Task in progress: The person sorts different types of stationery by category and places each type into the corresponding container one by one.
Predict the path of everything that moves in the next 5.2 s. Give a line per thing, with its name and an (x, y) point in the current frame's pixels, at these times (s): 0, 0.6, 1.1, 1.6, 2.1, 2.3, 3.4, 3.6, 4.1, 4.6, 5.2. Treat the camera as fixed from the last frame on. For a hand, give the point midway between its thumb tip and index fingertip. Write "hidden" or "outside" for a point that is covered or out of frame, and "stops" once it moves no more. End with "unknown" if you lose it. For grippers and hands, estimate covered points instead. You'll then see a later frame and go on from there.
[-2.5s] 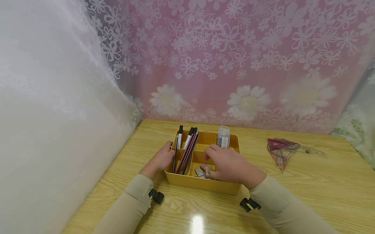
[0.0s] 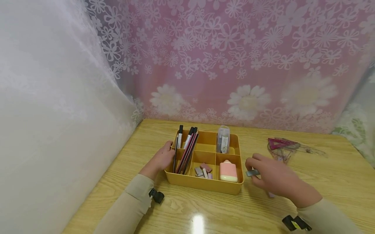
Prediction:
blue-gray eraser: (253, 173) (224, 165) (206, 175) (206, 175) (206, 175) (206, 175) (206, 175) (206, 175) (206, 175) hidden hidden
lavender eraser: (271, 195) (271, 195) (271, 195) (271, 195) (271, 195) (270, 192) (262, 177) (256, 171) (226, 165) (208, 167) hidden
right hand: (253, 176) (226, 168) (216, 166) (230, 166) (260, 179) (266, 187) (263, 178) (256, 172) (227, 167) (209, 169) (217, 160)

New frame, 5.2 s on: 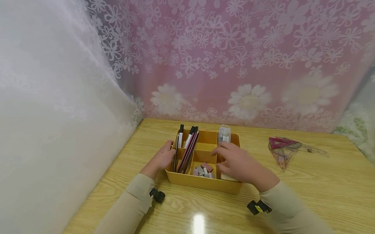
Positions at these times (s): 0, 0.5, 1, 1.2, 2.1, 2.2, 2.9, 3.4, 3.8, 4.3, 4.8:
clear straight ruler: (313, 150) (313, 150) (305, 148) (303, 148) (301, 150) (301, 151) (273, 124) (232, 117) (214, 123) (202, 134) (201, 134)
right hand: (218, 159) (273, 144) (307, 153) (308, 155) (310, 156) (310, 155) (271, 128) (233, 119) (218, 124) (206, 130) (208, 127)

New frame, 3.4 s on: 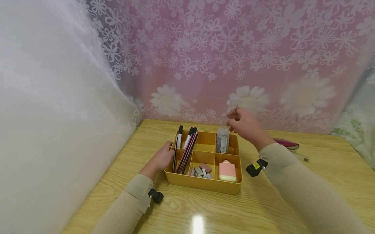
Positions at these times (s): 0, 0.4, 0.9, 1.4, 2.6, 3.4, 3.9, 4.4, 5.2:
clear straight ruler: (230, 118) (212, 123) (201, 135) stops
clear ruler with dark label: (297, 155) (297, 155) (297, 155) (297, 155) hidden (284, 149) (284, 150) (285, 152) (234, 125)
right hand: (231, 119) (216, 125) (205, 131) (206, 128) (267, 140) (292, 153) unknown

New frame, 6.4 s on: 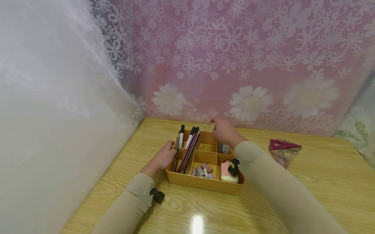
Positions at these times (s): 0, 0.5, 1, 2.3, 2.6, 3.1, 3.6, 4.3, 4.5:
magenta set square: (282, 144) (282, 144) (282, 144) (279, 144) (277, 144) (275, 143) (273, 142) (271, 135) (270, 130)
right hand: (215, 126) (213, 125) (215, 126) (284, 142) (287, 142) unknown

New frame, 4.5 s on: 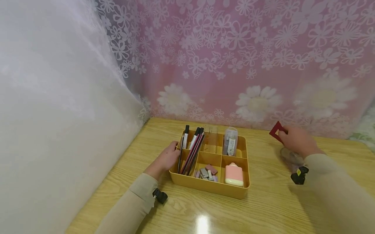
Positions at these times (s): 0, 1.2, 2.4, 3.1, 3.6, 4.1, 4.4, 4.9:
magenta set square: (278, 132) (236, 126) (218, 141) (214, 142) stops
right hand: (282, 132) (245, 118) (225, 133) (248, 131) (287, 144) (297, 159) (293, 162) (294, 154)

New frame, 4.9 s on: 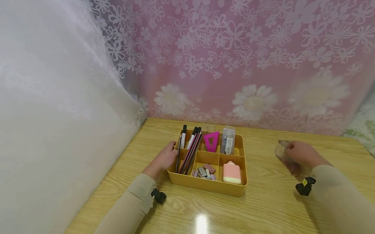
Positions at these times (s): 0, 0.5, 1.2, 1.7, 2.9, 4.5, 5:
clear protractor: (282, 151) (271, 136) (226, 133) (212, 139) hidden hidden hidden
right hand: (290, 151) (274, 128) (232, 125) (219, 135) (234, 134) unknown

